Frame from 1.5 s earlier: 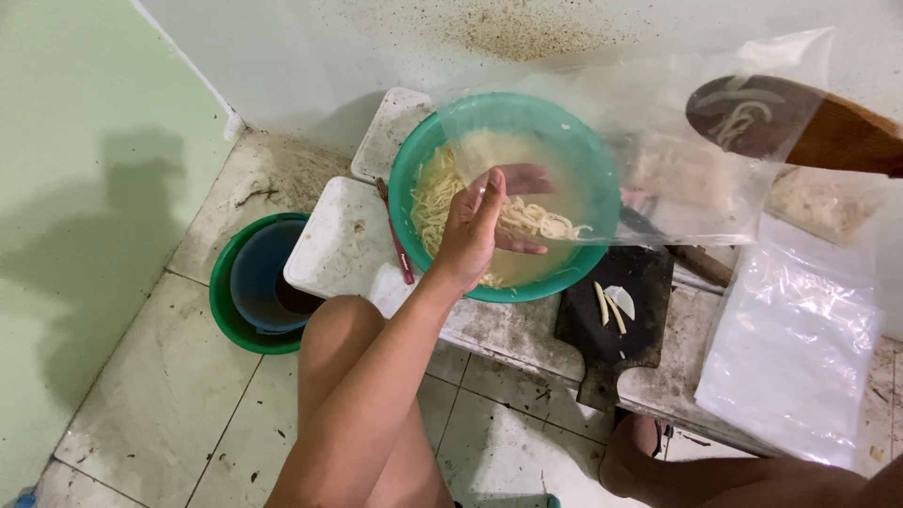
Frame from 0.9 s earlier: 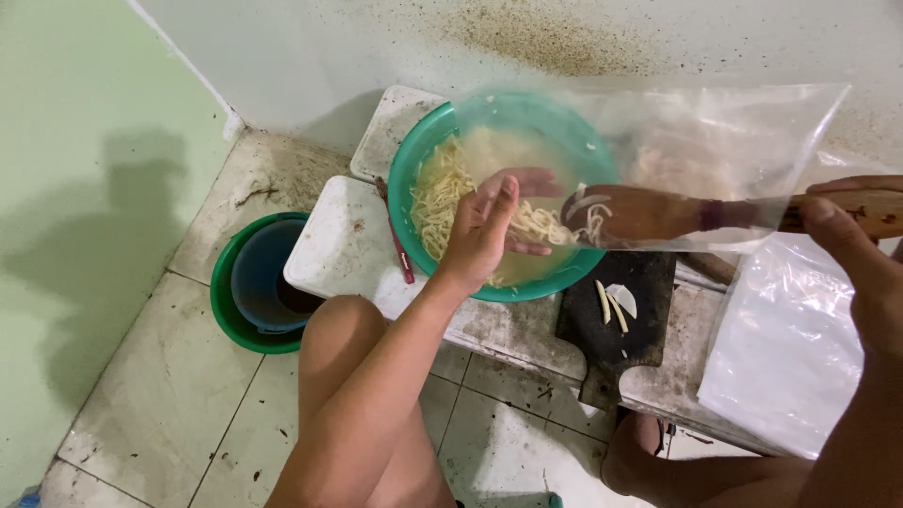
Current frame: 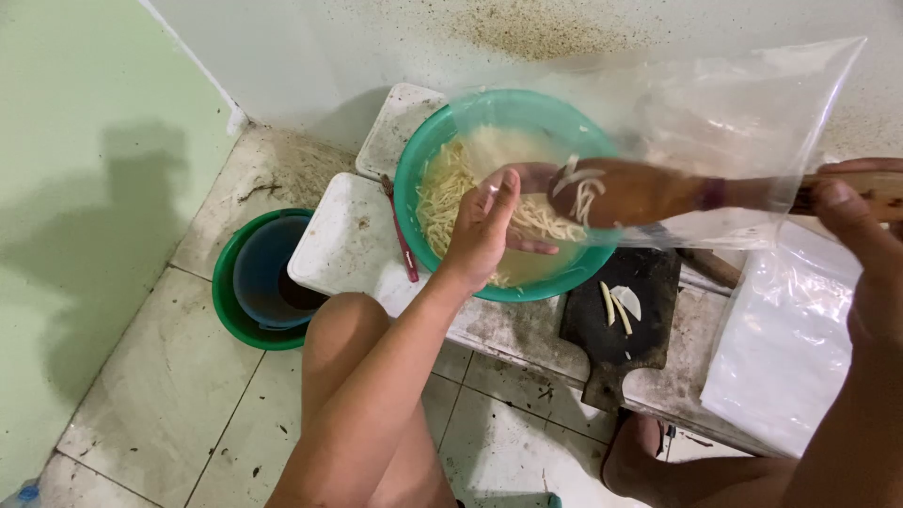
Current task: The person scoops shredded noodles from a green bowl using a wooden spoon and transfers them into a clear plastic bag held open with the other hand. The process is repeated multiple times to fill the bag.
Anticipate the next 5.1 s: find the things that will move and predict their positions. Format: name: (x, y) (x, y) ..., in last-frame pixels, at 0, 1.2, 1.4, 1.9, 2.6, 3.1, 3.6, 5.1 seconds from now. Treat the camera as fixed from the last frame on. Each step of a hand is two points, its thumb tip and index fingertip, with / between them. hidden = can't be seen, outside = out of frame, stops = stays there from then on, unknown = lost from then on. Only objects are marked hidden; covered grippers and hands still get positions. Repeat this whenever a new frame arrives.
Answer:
wooden spoon: (720, 193) (620, 192) (605, 192) (627, 165) (602, 184) (592, 204) stops
clear plastic bag: (656, 155) (393, 47) (405, 55) (415, 59) (423, 63) (425, 64) stops
left hand: (511, 178)/(550, 172) (314, 136)/(369, 101) (319, 139)/(376, 106) (327, 142)/(382, 112) (329, 138)/(385, 110) (329, 138)/(388, 112) stops
right hand: (825, 189)/(822, 195) (646, 191)/(665, 181) (629, 197)/(646, 180) (664, 149)/(671, 156) (629, 176)/(631, 181) (618, 201)/(624, 195) (619, 204)/(625, 191) (616, 201)/(624, 188)

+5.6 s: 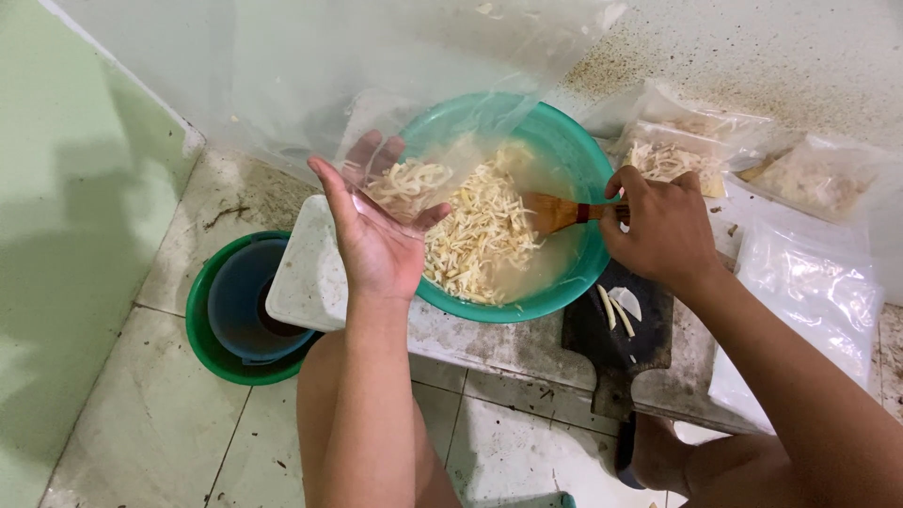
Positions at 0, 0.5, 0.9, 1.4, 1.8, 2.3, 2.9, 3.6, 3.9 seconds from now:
wooden spoon: (584, 212) (581, 210) (580, 210) (584, 206) (598, 194) (602, 199) (569, 238) (588, 224) (577, 230)
clear plastic bag: (409, 85) (394, 81) (396, 79) (391, 76) (387, 80) (397, 85) stops
right hand: (613, 208)/(620, 193) (610, 210)/(616, 194) (611, 211)/(617, 195) (616, 212)/(619, 196) (626, 187)/(632, 172) (633, 186)/(636, 191) (595, 232)/(605, 228) (619, 220)/(624, 218) (603, 225)/(607, 219)

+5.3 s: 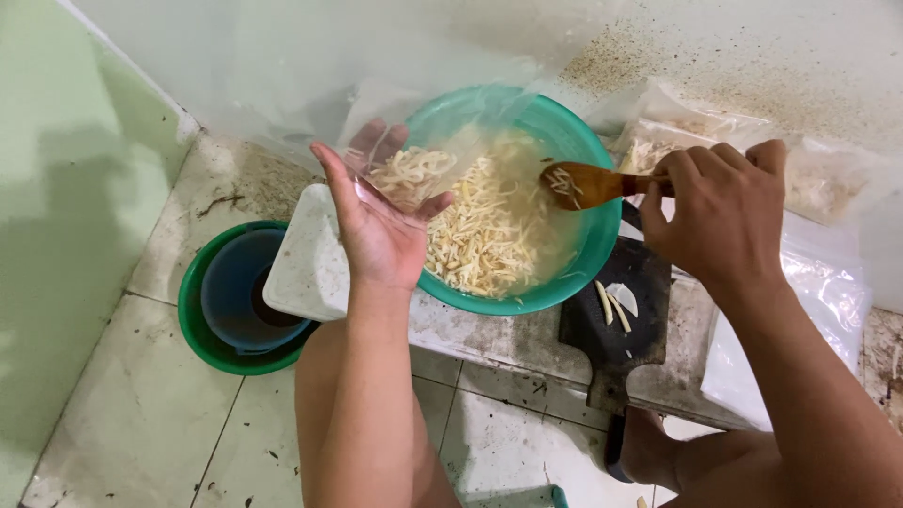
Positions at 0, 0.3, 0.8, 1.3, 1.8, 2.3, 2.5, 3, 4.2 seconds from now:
wooden spoon: (628, 185) (583, 221) (608, 231) (603, 234) (581, 237) (605, 222) (612, 220) (616, 225) (607, 226)
clear plastic bag: (409, 76) (413, 80) (426, 69) (444, 80) (452, 92) (452, 93) (453, 96) (460, 95) (459, 91)
left hand: (314, 161)/(374, 126) (318, 163)/(379, 127) (324, 160)/(383, 126) (337, 157)/(397, 130) (343, 163)/(403, 139) stops
right hand: (658, 170)/(666, 185) (607, 213)/(612, 219) (644, 225)/(647, 220) (661, 228)/(650, 220) (641, 231)/(628, 231) (681, 218)/(667, 219) (691, 217)/(676, 214) (671, 217)/(663, 210) (678, 217)/(667, 217)

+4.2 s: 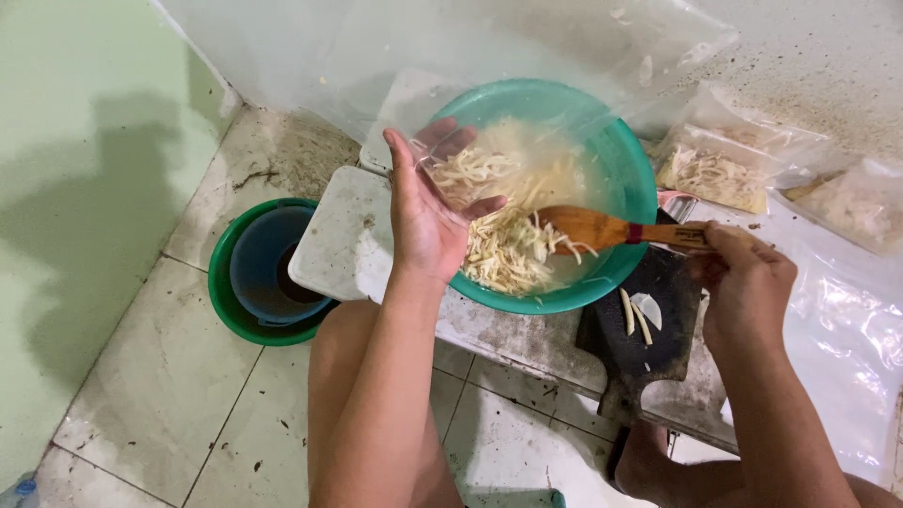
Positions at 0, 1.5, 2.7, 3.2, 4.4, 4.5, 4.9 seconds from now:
wooden spoon: (642, 233) (621, 231) (663, 220) (722, 199) (600, 239) (609, 233) (723, 190)
clear plastic bag: (505, 79) (528, 60) (390, 138) (402, 151) (445, 119) stops
left hand: (383, 143)/(444, 123) (394, 139)/(454, 123) (363, 242)/(329, 172) (380, 255)/(341, 177) (422, 221)/(368, 152) (420, 221)/(366, 151) (413, 225)/(365, 151)
right hand: (720, 230)/(707, 228) (696, 229)/(688, 240) (748, 216)/(745, 233) (821, 198)/(813, 209) (668, 219)/(663, 221) (681, 219)/(678, 218) (826, 194)/(814, 192)

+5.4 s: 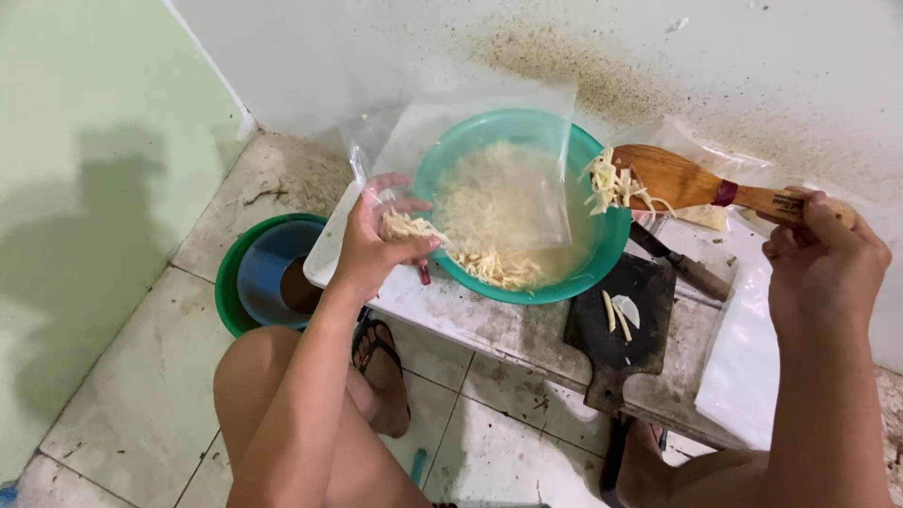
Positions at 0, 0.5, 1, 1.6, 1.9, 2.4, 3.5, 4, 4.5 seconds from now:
wooden spoon: (729, 193) (624, 209) (610, 218) (643, 224) (597, 231) (596, 217) (579, 222) (636, 203) (723, 198)
clear plastic bag: (468, 169) (539, 192) (550, 190) (551, 193) (547, 198) (548, 187) (557, 196) (535, 171) (455, 137)
left hand: (432, 245)/(405, 181) (477, 253)/(461, 190) (450, 215)/(468, 192) (447, 216)/(466, 190) (442, 214)/(467, 192) (436, 208)/(463, 188) (441, 203)/(480, 192) (432, 203)/(460, 182) (359, 184)/(388, 158)
right hand: (820, 204)/(809, 200) (705, 211)/(697, 213) (681, 225)/(685, 205) (727, 237)/(731, 217) (672, 238)/(668, 221) (675, 228)/(672, 212) (654, 236)/(653, 221) (720, 218)/(715, 205) (791, 214)/(771, 210)

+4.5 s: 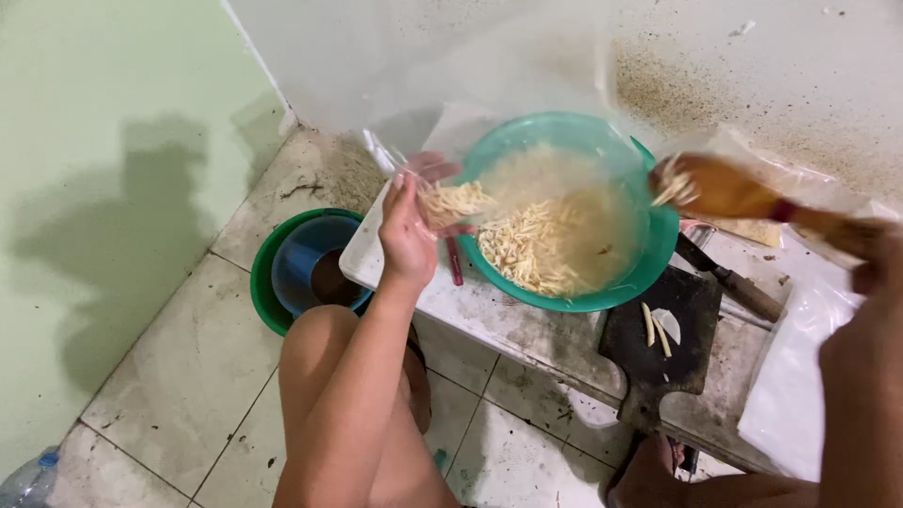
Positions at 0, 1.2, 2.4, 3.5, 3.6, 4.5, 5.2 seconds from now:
wooden spoon: (783, 212) (670, 239) (624, 260) (565, 269) (566, 271) (659, 203) (618, 277)
clear plastic bag: (508, 134) (453, 104) (479, 118) (469, 100) (471, 100) (484, 101) (513, 111)
left hand: (408, 177)/(437, 152) (441, 203)/(405, 151) (453, 204)/(436, 163) (432, 178)/(425, 145) (431, 178)/(426, 144) (422, 179)/(431, 137) (439, 184)/(449, 144)
right hand: (860, 233)/(837, 227) (701, 241)/(708, 237) (662, 260)/(653, 263) (591, 280)/(594, 270) (588, 282)/(590, 273) (685, 199)/(687, 200) (650, 288)/(642, 275)

